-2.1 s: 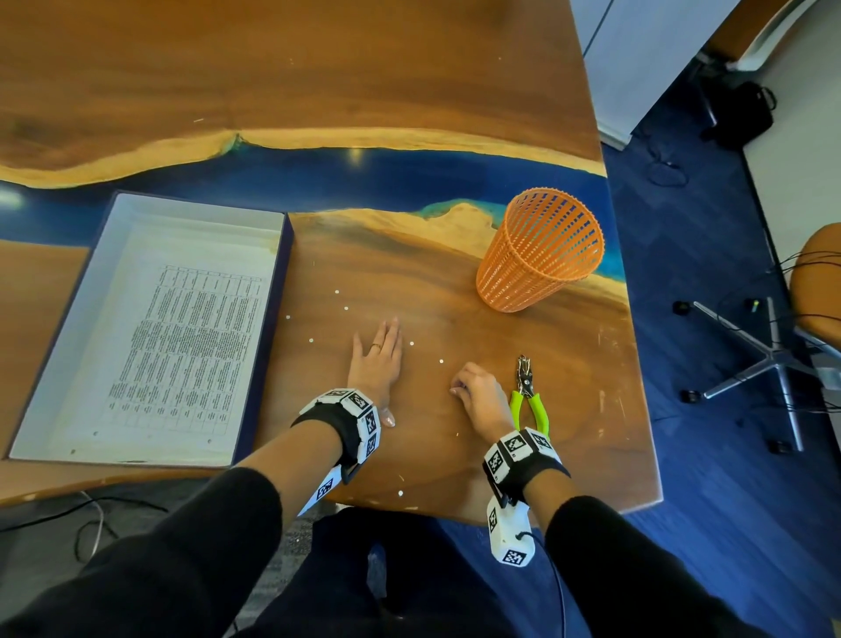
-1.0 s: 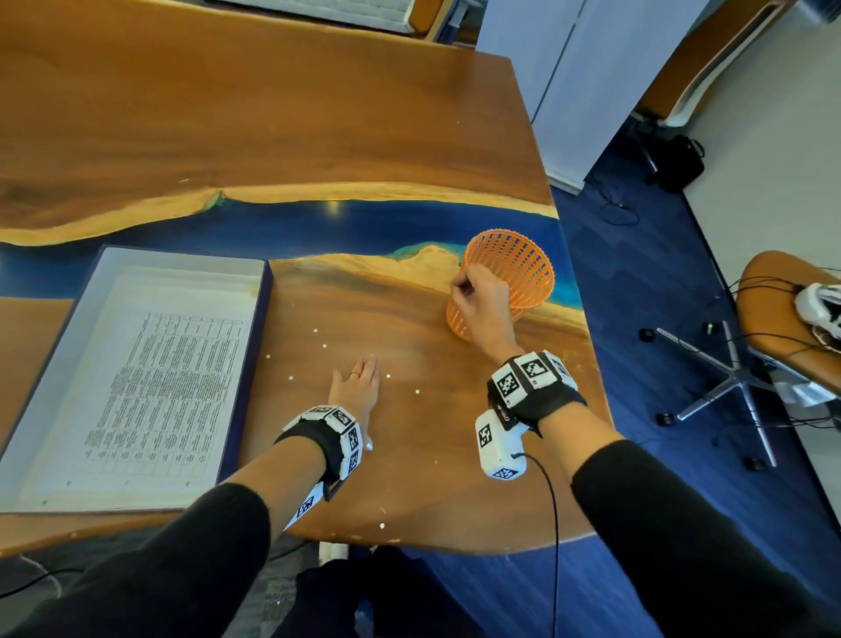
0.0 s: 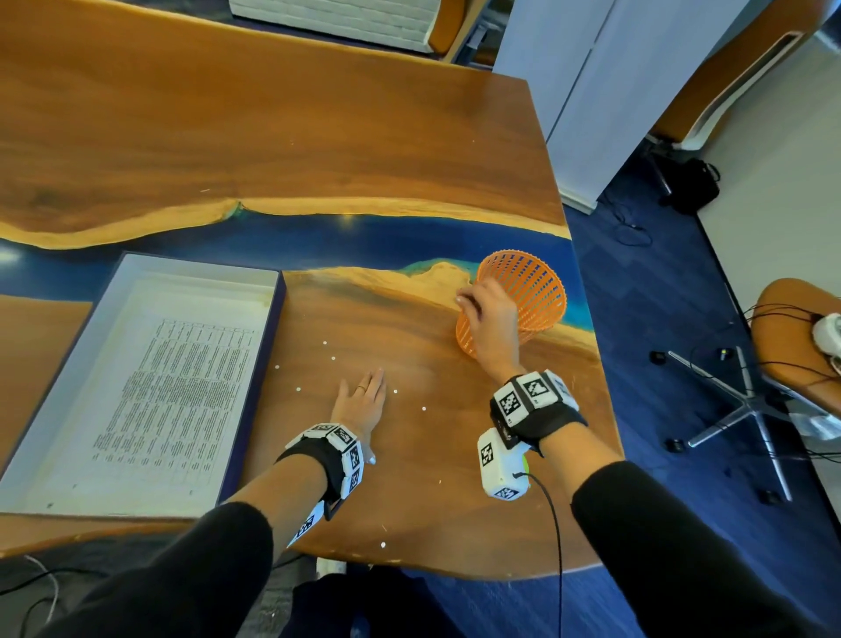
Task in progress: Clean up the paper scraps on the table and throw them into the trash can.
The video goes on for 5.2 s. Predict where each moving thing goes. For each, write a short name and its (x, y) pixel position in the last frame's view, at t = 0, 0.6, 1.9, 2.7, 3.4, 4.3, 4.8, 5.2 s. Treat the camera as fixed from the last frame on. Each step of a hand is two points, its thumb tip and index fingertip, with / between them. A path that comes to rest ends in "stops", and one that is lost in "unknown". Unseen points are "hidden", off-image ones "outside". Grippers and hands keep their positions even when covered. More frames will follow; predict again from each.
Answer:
left hand: (374, 459)/(381, 374) (369, 461)/(380, 374) (372, 459)/(381, 373) (366, 444)/(383, 370) (369, 452)/(371, 373) (363, 454)/(369, 377) stops
right hand: (462, 296)/(459, 297) (421, 415)/(421, 410) (429, 384)/(425, 385) (517, 291)/(518, 287) (430, 321)/(427, 320) (398, 390)/(400, 394) stops

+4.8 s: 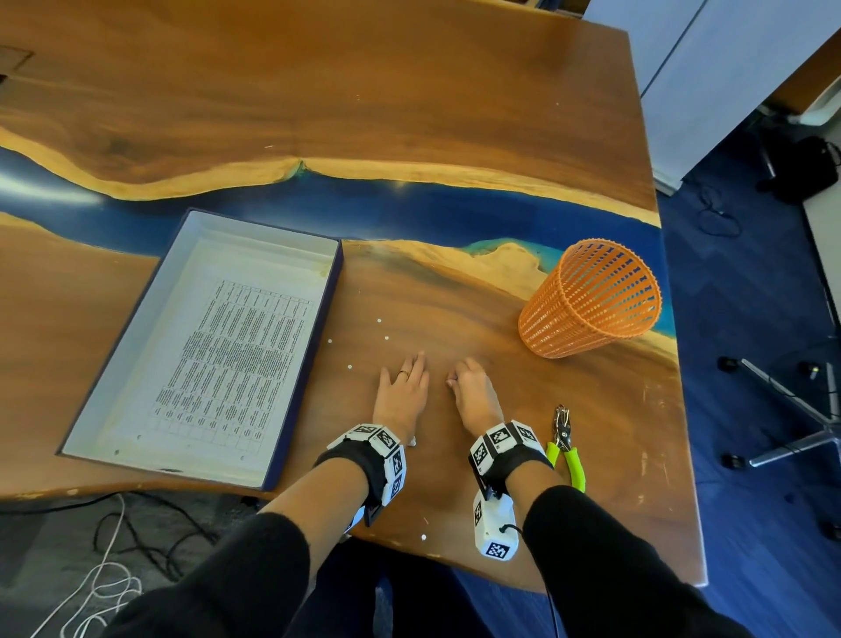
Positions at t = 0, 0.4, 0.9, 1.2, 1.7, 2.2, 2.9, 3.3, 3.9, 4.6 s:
left hand: (409, 442)/(422, 362) (409, 443)/(421, 361) (408, 444)/(422, 364) (409, 443)/(422, 362) (415, 415)/(426, 359) (415, 418)/(427, 361) (392, 455)/(386, 354) (347, 482)/(332, 379) (337, 495)/(326, 427) (339, 480)/(335, 431)
right hand: (454, 380)/(451, 384) (453, 386)/(453, 385) (453, 380)/(455, 385) (452, 379)/(454, 383) (479, 335)/(481, 337) (621, 282)/(620, 280) (489, 295)/(488, 297) (378, 415)/(378, 411) (368, 430)/(372, 430) (370, 427)/(372, 427)

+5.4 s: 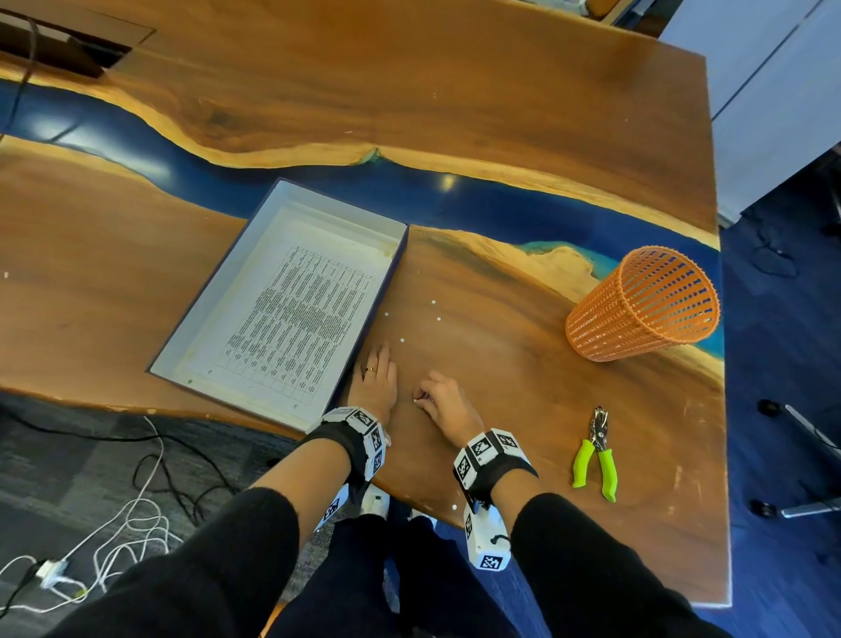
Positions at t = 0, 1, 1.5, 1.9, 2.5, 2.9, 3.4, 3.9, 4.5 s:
left hand: (381, 375)/(384, 351) (381, 385)/(384, 363) (381, 384)/(387, 352) (380, 389)/(387, 354) (458, 434)/(482, 354) (452, 435)/(482, 356) (452, 436)/(480, 357) (427, 406)/(426, 322) (409, 402)/(391, 319)
right hand: (418, 401)/(420, 401) (420, 400)/(422, 397) (419, 399)/(422, 401) (429, 392)/(431, 392) (599, 293)/(602, 297) (692, 295)/(693, 294) (689, 282)/(690, 286) (528, 265)/(525, 268) (446, 319)/(443, 316)

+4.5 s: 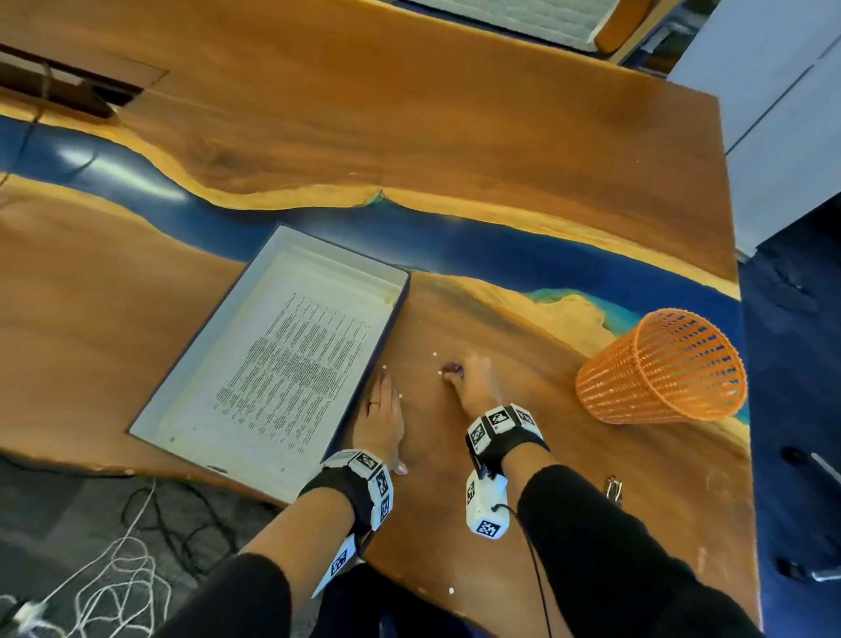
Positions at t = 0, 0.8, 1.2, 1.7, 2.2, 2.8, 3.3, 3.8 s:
left hand: (406, 466)/(389, 374) (397, 456)/(388, 382) (398, 462)/(388, 381) (419, 467)/(435, 375) (446, 487)/(477, 403) (441, 484)/(476, 404) (440, 485)/(454, 390) (402, 479)/(377, 384)
right hand: (447, 374)/(444, 370) (445, 369)/(446, 371) (447, 370)/(446, 372) (501, 356)/(502, 356) (697, 341)/(699, 347) (708, 362)/(700, 359) (646, 308)/(646, 315) (422, 392)/(420, 392)

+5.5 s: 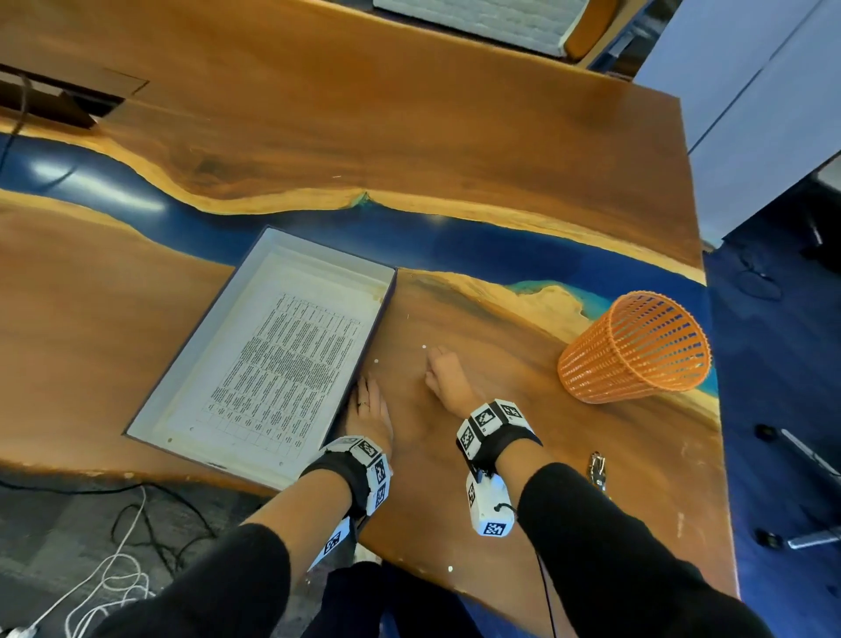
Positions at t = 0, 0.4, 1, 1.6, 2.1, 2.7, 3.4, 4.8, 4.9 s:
right hand: (432, 367)/(428, 363) (559, 324)/(553, 326) (672, 333)/(665, 332) (591, 292)/(593, 298) (449, 339)/(446, 340) (424, 347)/(424, 349) (429, 345)/(426, 346) (664, 332)/(674, 331) (666, 329)/(664, 329)

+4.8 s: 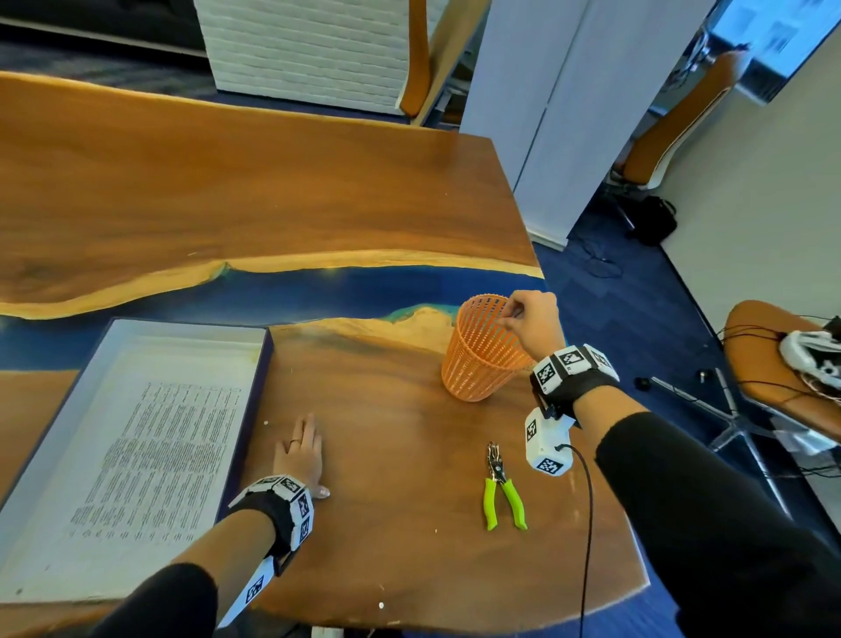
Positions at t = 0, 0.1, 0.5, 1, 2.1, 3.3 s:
left hand: (330, 486)/(314, 419) (330, 486)/(313, 419) (325, 495)/(307, 422) (302, 511)/(275, 439) (301, 510)/(277, 439) (372, 496)/(371, 415)
right hand: (502, 323)/(504, 321) (503, 321)/(500, 321) (438, 303)/(443, 305) (292, 393)/(294, 396) (268, 414)/(267, 420) (504, 318)/(504, 320)

